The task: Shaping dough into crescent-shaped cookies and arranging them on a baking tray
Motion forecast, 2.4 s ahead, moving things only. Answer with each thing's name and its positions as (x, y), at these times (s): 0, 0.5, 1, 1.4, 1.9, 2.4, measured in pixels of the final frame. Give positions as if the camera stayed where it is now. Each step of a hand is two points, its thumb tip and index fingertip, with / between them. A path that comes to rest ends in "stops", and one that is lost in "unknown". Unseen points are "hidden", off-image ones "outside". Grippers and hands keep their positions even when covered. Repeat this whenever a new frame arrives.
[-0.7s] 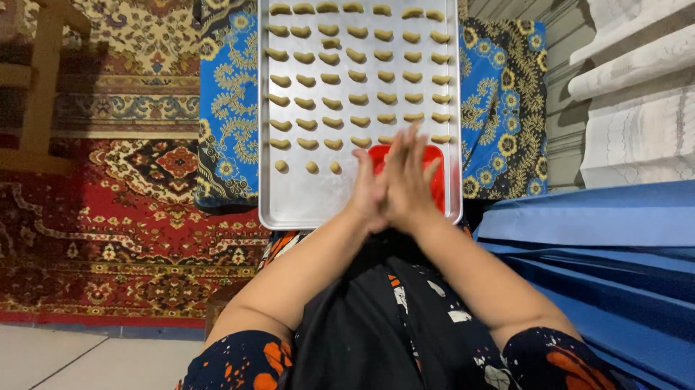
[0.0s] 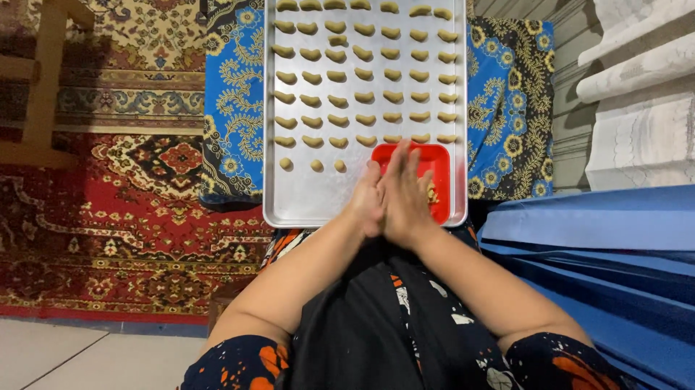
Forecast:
small dough ball: hidden hidden (356, 199) (337, 191) (344, 193) (336, 190)
left hand: (372, 157)/(407, 170) (392, 177)/(418, 174) (332, 157)/(386, 162) (305, 148)/(358, 145) (314, 153)/(358, 142) (310, 152)/(352, 146)
right hand: (367, 215)/(398, 149) (369, 191)/(406, 134) (405, 166)/(398, 151) (394, 201)/(395, 194) (394, 199)/(395, 196) (391, 202)/(390, 200)

